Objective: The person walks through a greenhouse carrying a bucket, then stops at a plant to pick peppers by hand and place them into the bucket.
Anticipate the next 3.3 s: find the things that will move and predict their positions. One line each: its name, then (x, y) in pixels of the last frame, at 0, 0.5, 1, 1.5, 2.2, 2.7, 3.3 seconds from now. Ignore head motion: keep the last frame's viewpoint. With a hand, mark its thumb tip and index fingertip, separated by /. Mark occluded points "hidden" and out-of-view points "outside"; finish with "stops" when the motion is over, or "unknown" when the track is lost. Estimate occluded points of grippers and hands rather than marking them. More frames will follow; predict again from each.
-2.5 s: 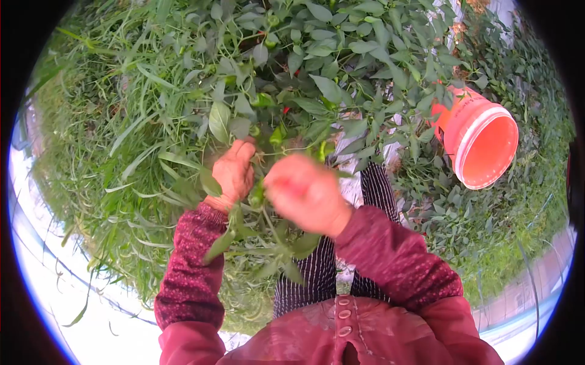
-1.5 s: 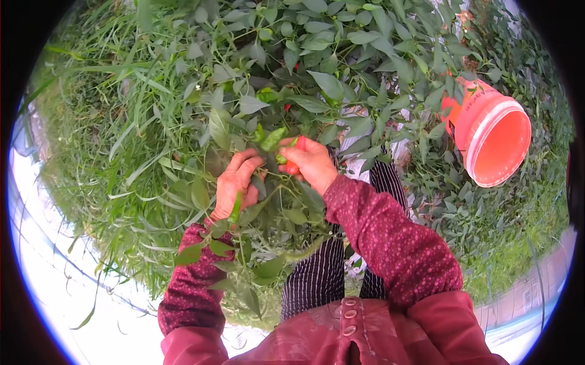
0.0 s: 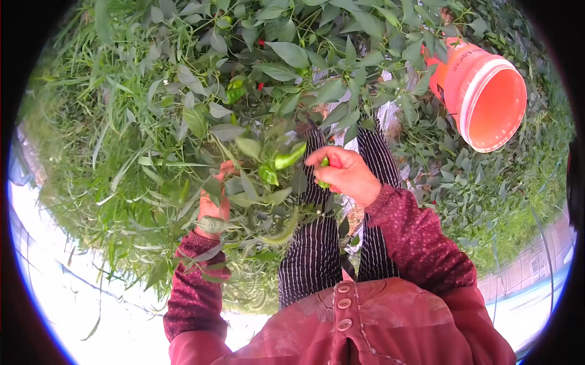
handful of red and green peppers: (324, 173) (305, 177) (312, 229) (346, 199) (284, 163) (310, 158) (348, 151)
left hand: (217, 176)/(228, 165) (227, 177)/(236, 160) (253, 196)/(256, 172) (206, 192)/(224, 173) (212, 197)/(225, 194) (217, 194)/(233, 198) (242, 200)/(242, 193)
right hand: (315, 175)/(310, 166) (294, 198)/(303, 182) (301, 235)/(320, 233) (333, 187)/(318, 183) (268, 159)/(266, 152) (244, 156)/(249, 151) (347, 139)/(333, 132)

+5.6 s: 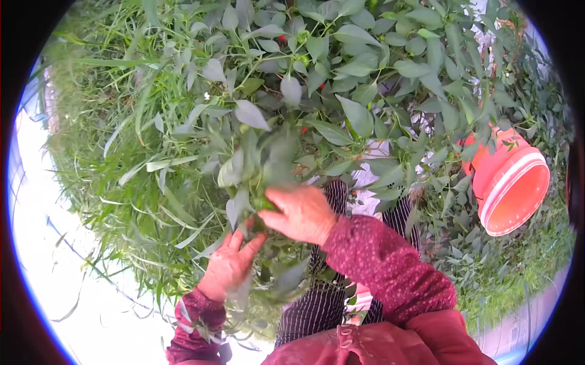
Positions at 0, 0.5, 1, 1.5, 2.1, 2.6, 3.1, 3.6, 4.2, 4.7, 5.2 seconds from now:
handful of green peppers: (265, 203) (286, 188) (308, 174) (232, 203) (259, 251) (257, 176) (282, 202) (255, 204) (287, 178) (271, 174) (275, 178)
left hand: (247, 256)/(257, 234) (236, 209)/(244, 191) (195, 206)/(195, 188) (210, 211)/(212, 194) (224, 209)/(221, 190) (233, 210)/(229, 191) (211, 186)/(214, 182) (214, 196)/(215, 191) (201, 195)/(205, 193) (198, 199)/(200, 192) (215, 199)/(218, 188)
right hand: (265, 215)/(275, 201) (261, 258)/(262, 245) (292, 178)/(292, 167) (232, 207)/(223, 188) (252, 263)/(247, 249) (247, 189)/(249, 169) (266, 216)/(258, 206) (244, 213)/(246, 200) (271, 190)/(270, 180) (264, 187)/(260, 178) (270, 196)/(264, 183)

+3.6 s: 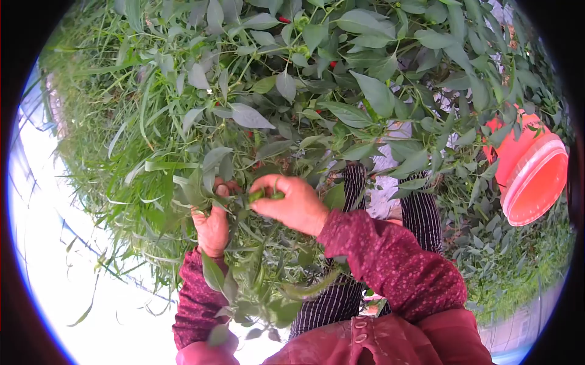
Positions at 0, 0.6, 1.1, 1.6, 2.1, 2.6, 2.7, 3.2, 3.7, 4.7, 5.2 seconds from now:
handful of green peppers: (267, 195) (299, 166) (283, 162) (288, 166) (300, 247) (524, 231) (538, 224) hidden hidden hidden hidden
left hand: (221, 189)/(223, 184) (207, 189)/(212, 187) (206, 192)/(208, 185) (224, 192)/(227, 179) (256, 204)/(258, 186) (260, 211)/(268, 191) (263, 215)/(272, 198) (243, 230)/(258, 210) (249, 224)/(259, 208) (276, 238)/(288, 224) (273, 242)/(289, 229)
right hand: (255, 206)/(256, 192) (282, 181)/(281, 169) (277, 176)/(272, 167) (282, 186)/(276, 172) (300, 265)/(292, 254) (534, 230)/(530, 212) (548, 219)/(544, 206) (515, 212)/(511, 201) (321, 190)/(324, 176) (326, 232)/(326, 220) (310, 159)/(311, 159)

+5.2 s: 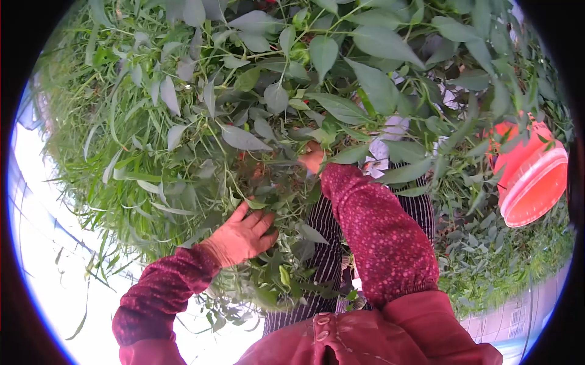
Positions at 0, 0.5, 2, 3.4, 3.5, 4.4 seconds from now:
green pepper: hidden (306, 183) (259, 217) hidden hidden (254, 223)
left hand: (258, 245)/(274, 231) (263, 234)/(276, 219) (200, 61)/(192, 48) (235, 145)/(248, 102) (255, 122)/(264, 88) (122, 144)/(135, 118)
right hand: (297, 149)/(298, 149) (293, 187)/(300, 182) (245, 216)/(240, 190) (249, 227)/(254, 216) stops

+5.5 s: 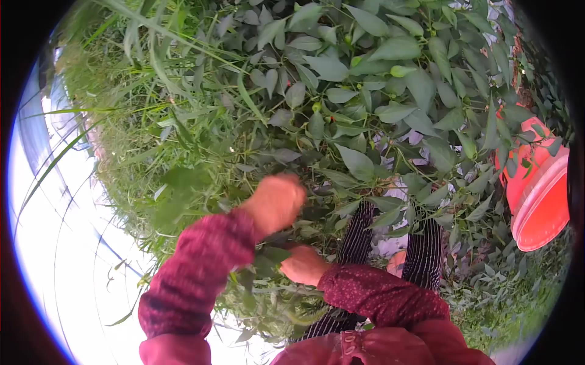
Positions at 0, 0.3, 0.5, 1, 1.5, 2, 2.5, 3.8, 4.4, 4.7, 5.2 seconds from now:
green pepper: (282, 262) (280, 263) (281, 261) (285, 257) (284, 259) (282, 262) (312, 220) hidden hidden hidden hidden
small bunch of green peppers: hidden hidden hidden hidden (271, 192) (280, 218) (291, 253) (277, 217) (324, 247) (546, 253) hidden
left hand: (285, 210)/(286, 202) (254, 170)/(250, 158) (247, 160)/(245, 150) (252, 157)/(251, 152) (260, 186)/(262, 179) (265, 231)/(268, 225) (283, 253)/(297, 236) (284, 232)/(275, 226) (342, 255)/(335, 238) (547, 275)/(555, 230) (322, 176)/(323, 176)
right hand: (280, 265)/(280, 258) (283, 262)/(273, 240) (282, 259)/(273, 233) (286, 260)/(277, 235) (284, 261)/(279, 241) (284, 262)/(279, 246) (298, 221)/(291, 221) (290, 252)/(290, 234) (290, 225)/(288, 226) (376, 276)/(367, 268) (317, 232)/(324, 226)

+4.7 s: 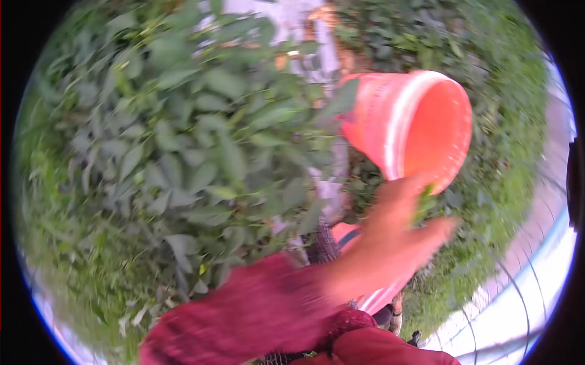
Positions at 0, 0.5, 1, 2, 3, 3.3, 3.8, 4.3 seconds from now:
green pepper: hidden hidden hidden (211, 333) (206, 254) (206, 250) (206, 243) (214, 256)
left hand: (443, 223)/(422, 172) (165, 265)/(168, 264) (145, 249)/(143, 245) (141, 272)/(132, 249) (209, 302)/(210, 293) (210, 309)/(212, 292) (175, 284)/(174, 271) (187, 259)/(191, 245)
right hand: (267, 317)/(257, 314) (216, 301)/(220, 294) (212, 315)/(199, 307) (213, 333)/(200, 323) (193, 261)/(189, 249) (171, 251)/(175, 244) (197, 248)/(195, 247) (207, 263)/(209, 260)

